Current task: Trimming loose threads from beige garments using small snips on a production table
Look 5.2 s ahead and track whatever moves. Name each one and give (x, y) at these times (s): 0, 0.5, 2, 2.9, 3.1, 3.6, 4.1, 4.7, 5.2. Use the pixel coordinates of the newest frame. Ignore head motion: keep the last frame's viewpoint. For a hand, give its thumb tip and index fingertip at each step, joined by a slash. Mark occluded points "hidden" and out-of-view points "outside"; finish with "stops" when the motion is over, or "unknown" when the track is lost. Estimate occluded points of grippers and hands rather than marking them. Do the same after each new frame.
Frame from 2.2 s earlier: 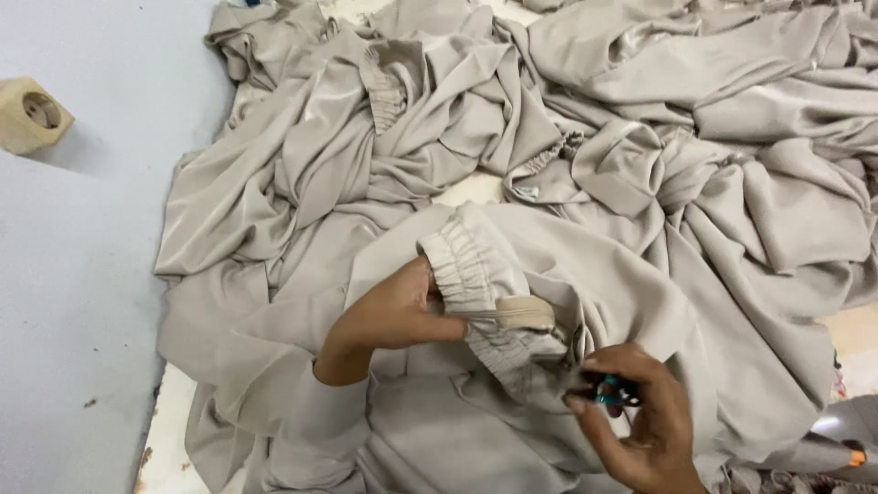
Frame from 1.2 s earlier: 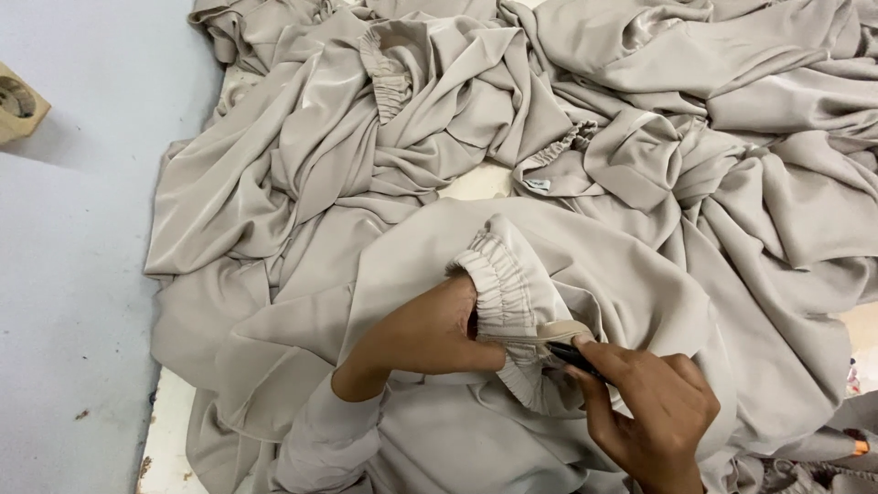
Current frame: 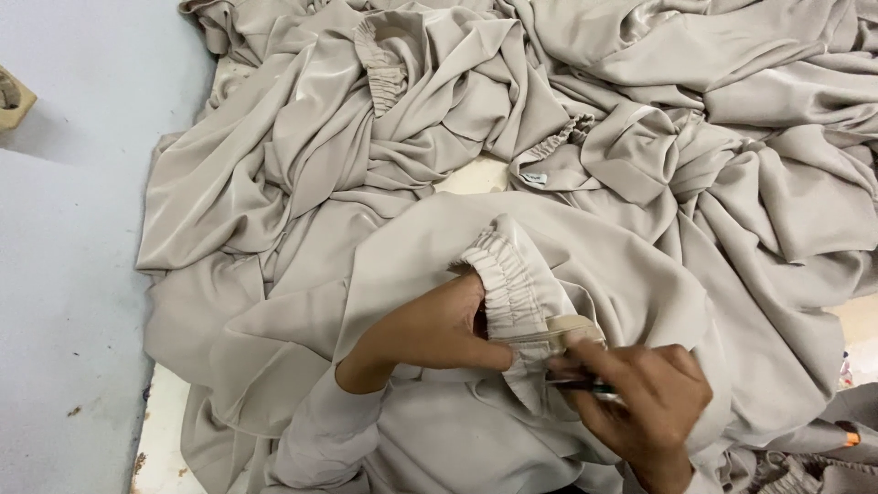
black and teal thread snips: (584, 384) (606, 369) (615, 352) (615, 348) (618, 353) (597, 390) (600, 369) (580, 343) (583, 350)
beige garment with elastic waistband and zipper: (535, 343) (534, 338) (541, 333) (541, 334) (541, 332) (546, 331) (547, 343) (531, 325) (537, 325)
left hand: (512, 359)/(532, 287) (508, 338)/(537, 275) (540, 332)/(564, 260) (538, 340)/(566, 263) (541, 336)/(567, 261) (540, 347)/(554, 271) (544, 348)/(565, 270) (525, 333)/(547, 265) (536, 331)/(558, 259)
right hand: (563, 365)/(585, 343) (591, 378)/(621, 356) (592, 351)/(617, 332) (594, 340)/(617, 331) (601, 345)/(631, 339) (563, 362)/(594, 347) (576, 363)/(607, 355) (560, 353)/(574, 335) (562, 348)/(572, 332)

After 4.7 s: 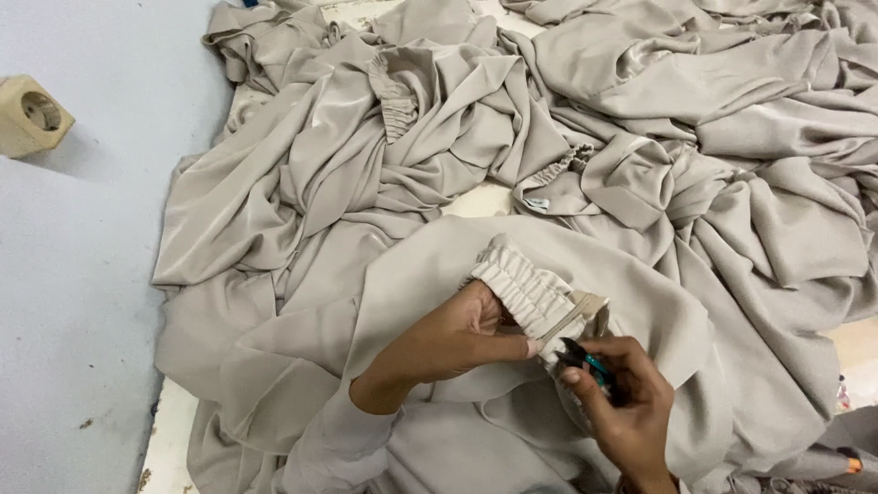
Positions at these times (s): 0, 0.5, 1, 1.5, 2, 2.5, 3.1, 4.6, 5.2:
black and teal thread snips: (587, 361) (590, 368) (600, 369) (580, 374) (587, 373) (563, 357) (565, 354) (605, 360) (600, 353)
left hand: (538, 348)/(556, 285) (548, 345)/(567, 279) (537, 341)/(557, 287) (544, 341)/(562, 279) (553, 354)/(566, 288) (546, 358)/(563, 314) (549, 355)/(553, 310) (569, 338)/(560, 300) (564, 339)/(551, 302)
right hand: (567, 370)/(581, 353) (569, 365)/(579, 350) (577, 369)/(592, 354) (565, 371)/(585, 359) (571, 367)/(592, 359) (563, 360)/(578, 348) (562, 357)/(582, 347) (585, 354)/(599, 344) (580, 351)/(598, 338)

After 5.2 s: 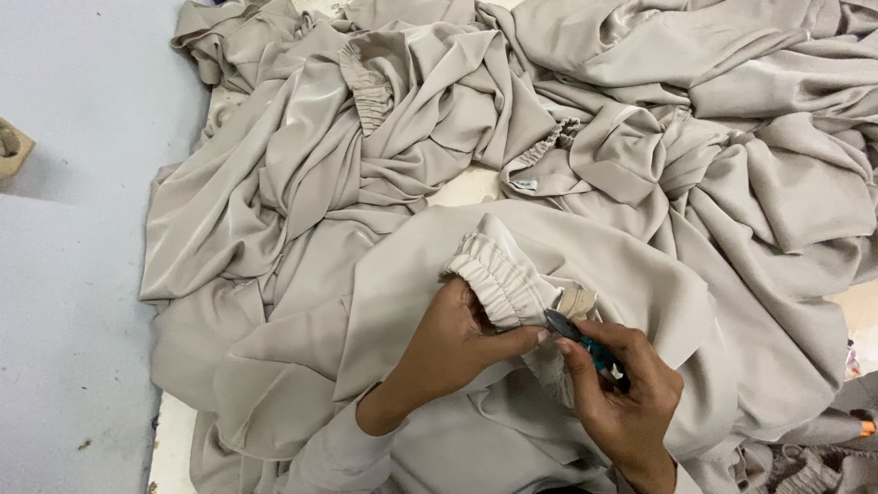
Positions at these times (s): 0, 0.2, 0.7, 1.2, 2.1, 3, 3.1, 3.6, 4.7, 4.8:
black and teal thread snips: (587, 343) (585, 343) (589, 341) (581, 342) (584, 359) (643, 349) (665, 351) (639, 424) (695, 303) (691, 314)
beige garment with elastic waistband and zipper: (532, 331) (530, 331) (537, 330) (537, 332) (533, 327) (542, 361) (540, 361) (524, 347) (545, 341) (545, 340)
left hand: (544, 334)/(530, 294) (541, 332)/(526, 294) (541, 307)/(541, 289) (537, 310)/(522, 310) (538, 300)/(536, 269) (530, 354)/(525, 336) (513, 369)/(496, 342) (408, 230)/(406, 219) (492, 285)/(483, 256) (495, 285)/(483, 244)
right hand: (565, 343)/(584, 327) (565, 339)/(581, 327) (570, 341)/(584, 324) (559, 342)/(571, 322) (526, 354)/(583, 324) (593, 338)/(592, 331) (614, 338)/(613, 327) (619, 377)/(603, 367) (663, 290)/(681, 275) (654, 292)/(673, 275)

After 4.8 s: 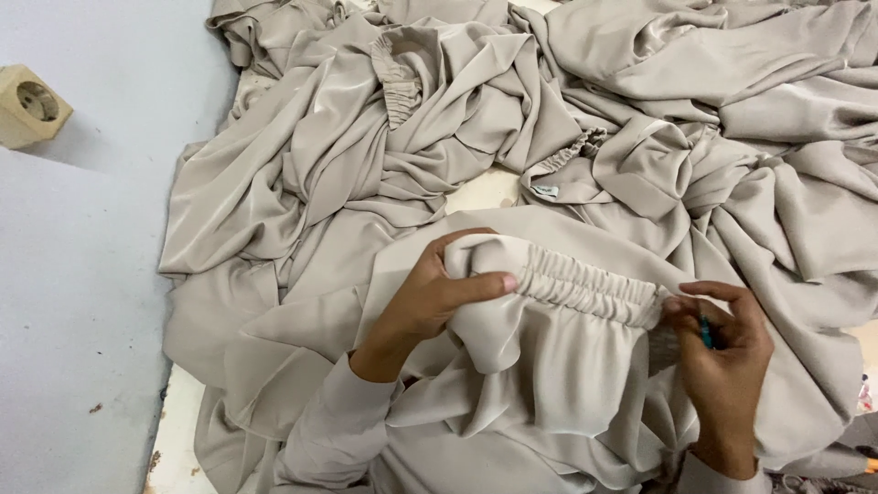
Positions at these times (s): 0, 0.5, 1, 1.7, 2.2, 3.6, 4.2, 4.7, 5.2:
black and teal thread snips: (705, 329) (580, 329) (608, 322) (610, 326) (596, 376) (650, 349) (548, 391) (554, 366) (537, 371)
beige garment with elastic waistband and zipper: (556, 343) (546, 350) (543, 349) (547, 350) (547, 346) (563, 347) (549, 344) (532, 342) (523, 340)
left hand: (512, 284)/(502, 243) (535, 312)/(524, 290) (537, 318)/(545, 285) (535, 320)/(528, 303) (531, 308)/(523, 331) (548, 425)/(538, 373) (529, 352)/(523, 330) (506, 352)/(498, 319) (502, 356)/(496, 320)
right hand: (668, 305)/(690, 289) (577, 330)/(589, 317) (591, 315)/(606, 306) (565, 330)/(575, 304) (560, 379)/(583, 332) (638, 329)/(632, 318) (542, 375)/(534, 369) (536, 367)/(546, 354) (522, 367)/(536, 357)

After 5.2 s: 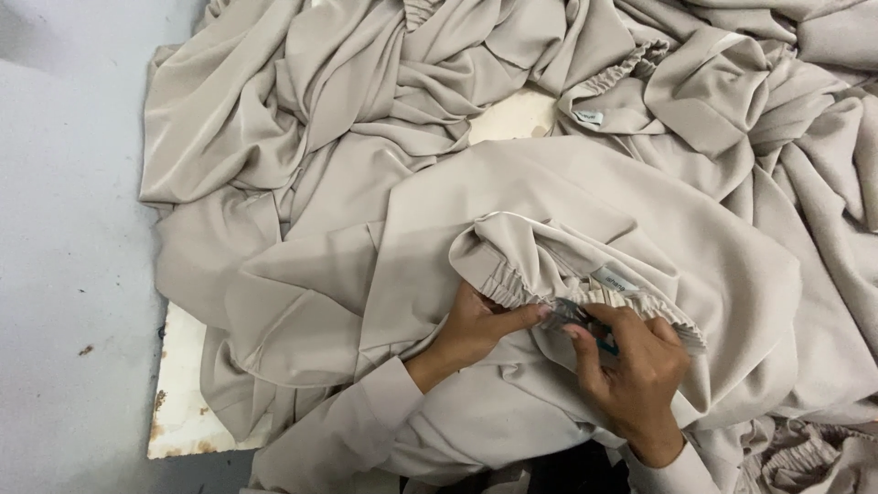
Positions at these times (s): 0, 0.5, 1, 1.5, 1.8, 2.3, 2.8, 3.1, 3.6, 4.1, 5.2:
black and teal thread snips: (587, 327) (565, 320) (557, 316) (584, 357) (609, 341) (528, 316) (673, 319) (633, 342) (633, 353) (599, 409) (620, 244)
beige garment with elastic waistband and zipper: (569, 291) (567, 295) (569, 295) (579, 295) (576, 294) (578, 298) (580, 304) (581, 310) (583, 318) (566, 336) (545, 326)
left hand: (546, 308)/(537, 267) (548, 312)/(538, 273) (546, 315)/(537, 280) (547, 318)/(532, 271) (555, 316)/(538, 277) (545, 308)/(522, 268) (527, 289)/(491, 238) (510, 273)/(492, 231) (515, 271)/(519, 254) (501, 319)/(532, 260) (512, 316)/(505, 306)
right hand: (571, 322)/(586, 310) (550, 320)/(576, 309) (553, 314)/(571, 315) (579, 343)/(559, 325) (571, 341)/(599, 315) (528, 320)/(544, 313) (626, 314)/(656, 289) (602, 349)/(602, 316) (587, 337)/(593, 299) (563, 418)/(543, 382) (602, 261)/(617, 224)

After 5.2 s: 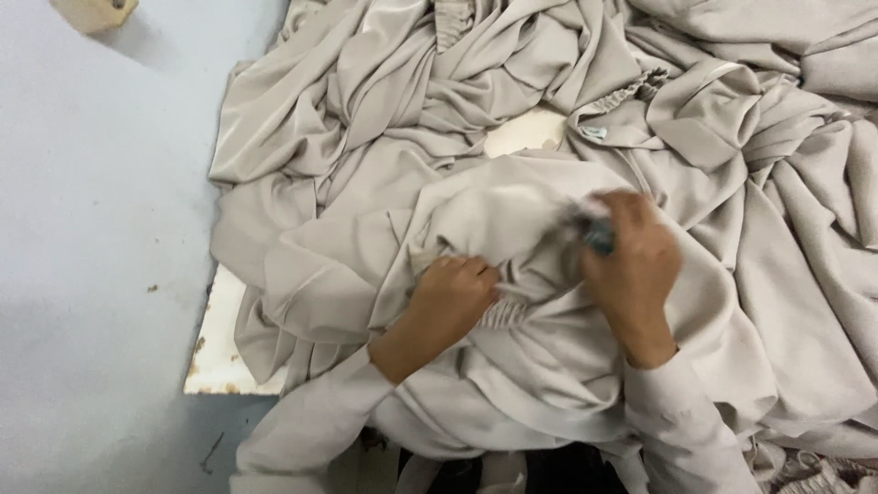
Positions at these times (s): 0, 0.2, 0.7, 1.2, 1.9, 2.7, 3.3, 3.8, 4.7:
black and teal thread snips: (593, 231) (513, 290) (714, 160) (864, 90) (513, 338) (571, 306) (546, 303) (560, 306) (545, 354)
beige garment with elastic waistband and zipper: (528, 305) (522, 311) (521, 296) (536, 264) (500, 302) (497, 317) (503, 319) (514, 316) (525, 319)
left hand: (500, 294)/(494, 284) (480, 299)/(447, 311) (428, 291)/(437, 292) (307, 43)/(319, 32) (371, 132)/(370, 121) (443, 259)/(418, 245) (461, 294)/(434, 285) (474, 297)/(440, 283) (489, 319)/(456, 296)
right hand: (579, 246)/(588, 211) (506, 301)/(502, 276) (704, 156)/(692, 129) (829, 59)/(859, 57) (487, 358)/(478, 315) (534, 297)/(527, 299) (529, 313)/(536, 291) (542, 314)/(555, 293) (531, 313)/(527, 296)

